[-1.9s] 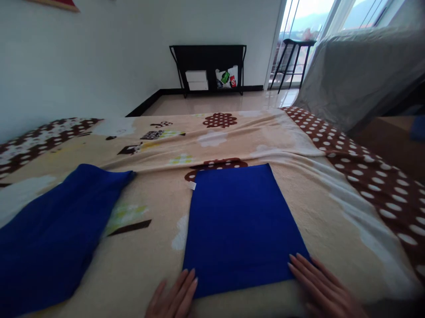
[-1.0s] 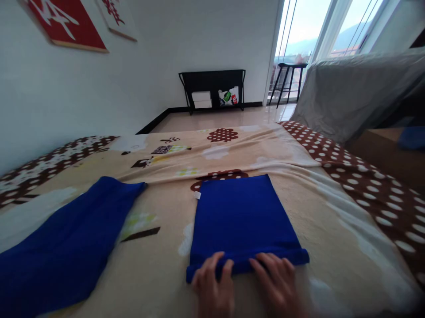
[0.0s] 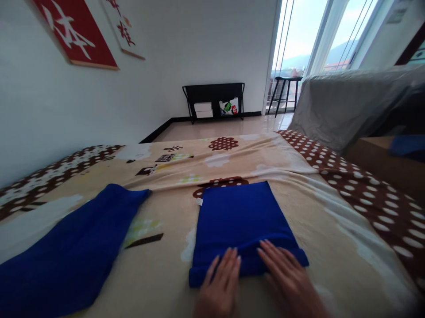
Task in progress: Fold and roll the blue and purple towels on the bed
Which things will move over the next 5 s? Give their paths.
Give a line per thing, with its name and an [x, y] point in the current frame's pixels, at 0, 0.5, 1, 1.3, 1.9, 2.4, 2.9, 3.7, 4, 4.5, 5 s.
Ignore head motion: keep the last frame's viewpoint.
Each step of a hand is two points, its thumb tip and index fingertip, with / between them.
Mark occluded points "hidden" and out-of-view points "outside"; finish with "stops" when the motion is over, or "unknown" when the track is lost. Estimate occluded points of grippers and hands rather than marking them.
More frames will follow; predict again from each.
left hand: [229, 277]/[238, 255] [189, 276]/[197, 258] [192, 277]/[205, 271] [196, 266]/[207, 255] [220, 259]/[226, 240] [198, 266]/[203, 246] [197, 268]/[208, 257] [197, 224]/[199, 216] [206, 203]/[204, 205] [205, 197]/[206, 195] [196, 219]/[201, 206]
right hand: [269, 272]/[258, 249] [300, 266]/[293, 244] [303, 260]/[292, 250] [297, 255]/[288, 242] [265, 259]/[260, 238] [292, 256]/[282, 238] [295, 253]/[283, 248] [277, 210]/[272, 205] [268, 197]/[269, 197] [266, 190]/[264, 186] [278, 209]/[271, 197]

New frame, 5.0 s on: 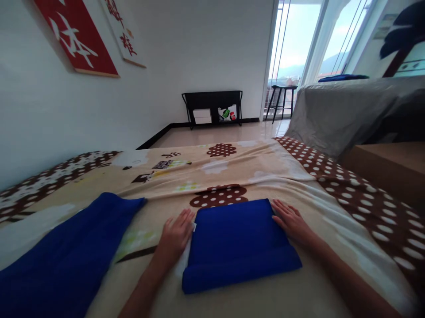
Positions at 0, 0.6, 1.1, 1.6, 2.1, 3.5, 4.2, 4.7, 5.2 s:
blue towel: [239, 245] [241, 242] [242, 254] [240, 263] [240, 265] [242, 256] [237, 239] [241, 232] [292, 274]
left hand: [193, 232]/[199, 218] [192, 276]/[206, 257] [226, 289]/[236, 263] [196, 290]/[206, 275] [220, 297]/[222, 263] [213, 276]/[224, 251] [221, 254]/[225, 230] [204, 243]/[208, 231] [278, 307]/[273, 283]
right hand: [277, 221]/[270, 207] [288, 252]/[274, 243] [268, 280]/[250, 261] [289, 268]/[277, 259] [275, 290]/[262, 258] [273, 264]/[257, 247] [260, 245]/[248, 226] [272, 220]/[263, 211] [288, 245]/[268, 228]

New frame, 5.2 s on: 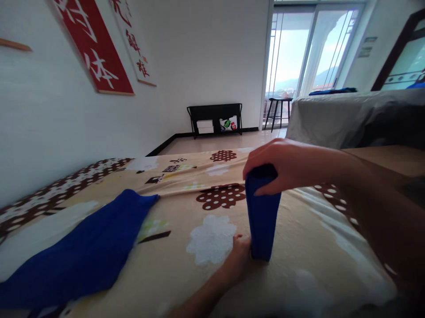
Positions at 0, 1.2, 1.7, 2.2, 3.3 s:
blue towel: [262, 212] [314, 145] [300, 179] stops
blue towel: [86, 250] hidden hidden [235, 246] [259, 245]
right hand: [256, 189]/[246, 182] [325, 142]/[327, 132] [309, 199]/[304, 190] [264, 243]/[257, 243] [303, 242]/[301, 241]

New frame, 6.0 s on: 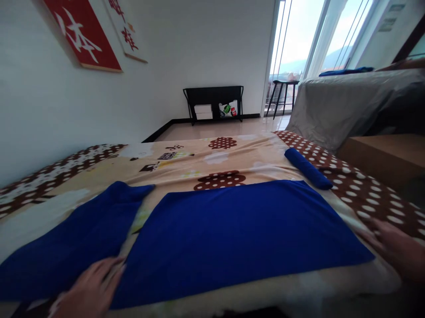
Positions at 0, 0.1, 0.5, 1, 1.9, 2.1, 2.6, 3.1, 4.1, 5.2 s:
blue towel: [239, 237] [239, 238] [237, 237] [234, 229] [234, 228] [234, 227] [238, 239] [237, 238] [238, 236] [277, 187]
right hand: [351, 230]/[353, 225] [321, 219]/[318, 210] [277, 197]/[271, 188] [288, 180]/[289, 176] [285, 191]/[281, 181] [292, 189]/[291, 178] [246, 202]/[244, 188] [296, 191]/[297, 179] [327, 276]/[320, 249] [401, 135]/[374, 122]

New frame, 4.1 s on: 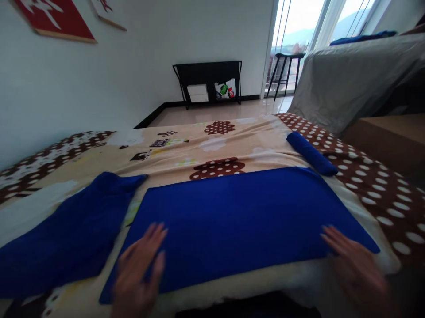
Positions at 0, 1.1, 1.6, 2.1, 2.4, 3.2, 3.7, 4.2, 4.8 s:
blue towel: [236, 225] [291, 180] [221, 188] [225, 179] [231, 214] [236, 226] [234, 223] [232, 210] [232, 210]
left hand: [175, 243]/[180, 218] [147, 81]/[160, 82] [111, 75]/[117, 82] [152, 208]/[143, 200] [183, 261]/[178, 253] unknown
right hand: [327, 263]/[324, 239] outside [311, 57]/[303, 63] [300, 182]/[297, 171] [289, 237]/[284, 229] [312, 262]/[307, 249] [257, 167]/[258, 165] [254, 163]/[254, 164] [233, 178]/[233, 167]

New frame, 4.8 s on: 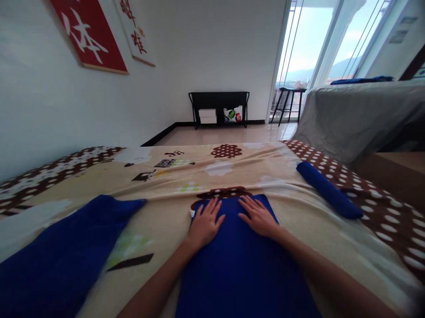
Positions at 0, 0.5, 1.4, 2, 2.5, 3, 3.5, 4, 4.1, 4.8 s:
blue towel: [240, 258] [243, 280] [244, 281] [244, 276] [243, 277] [242, 276] [242, 274] [241, 263] stops
left hand: [222, 217]/[222, 202] [232, 252]/[237, 229] outside outside outside outside outside outside/[190, 312] outside/[232, 317] outside/[205, 291]
right hand: [242, 215]/[242, 200] [246, 250]/[241, 226] outside outside/[320, 314] outside outside outside [308, 300]/[302, 289] outside/[269, 302] [286, 309]/[282, 278]

